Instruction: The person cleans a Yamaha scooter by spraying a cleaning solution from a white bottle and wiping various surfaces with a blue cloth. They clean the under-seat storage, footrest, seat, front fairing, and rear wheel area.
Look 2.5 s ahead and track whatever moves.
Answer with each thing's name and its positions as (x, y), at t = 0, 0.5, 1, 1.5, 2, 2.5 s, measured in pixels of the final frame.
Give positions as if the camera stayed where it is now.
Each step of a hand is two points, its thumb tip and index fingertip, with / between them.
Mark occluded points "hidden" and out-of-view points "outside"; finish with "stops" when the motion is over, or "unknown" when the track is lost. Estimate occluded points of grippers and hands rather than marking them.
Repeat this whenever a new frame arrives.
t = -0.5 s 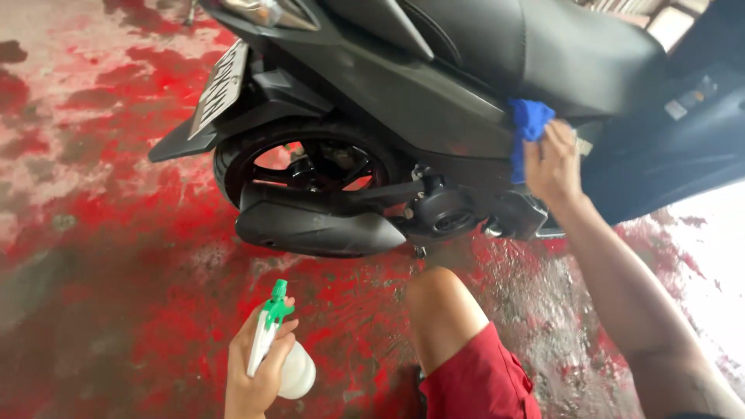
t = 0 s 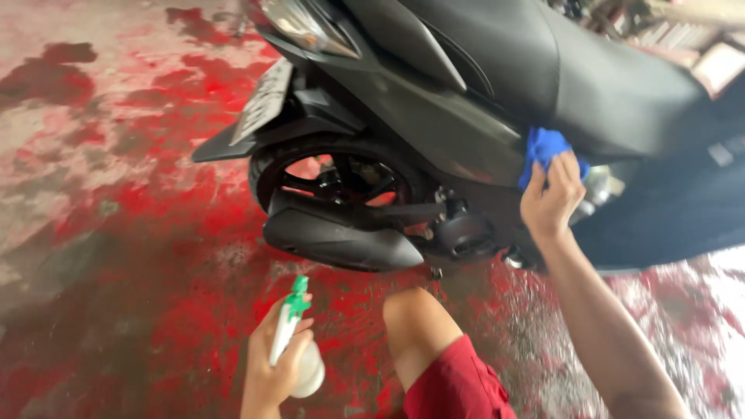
white spray bottle with green nozzle: (296, 343) (287, 376) (265, 387) outside hidden outside
blue cloth: (546, 151) (458, 98) (351, 34) (321, 110) outside outside
left hand: (305, 330)/(306, 300) (298, 359)/(295, 325) (275, 377)/(274, 348) (241, 418)/(237, 369) unknown
right hand: (544, 160)/(548, 183) (343, 21)/(340, 7) (346, 89)/(335, 55) (379, 128)/(342, 117) outside outside

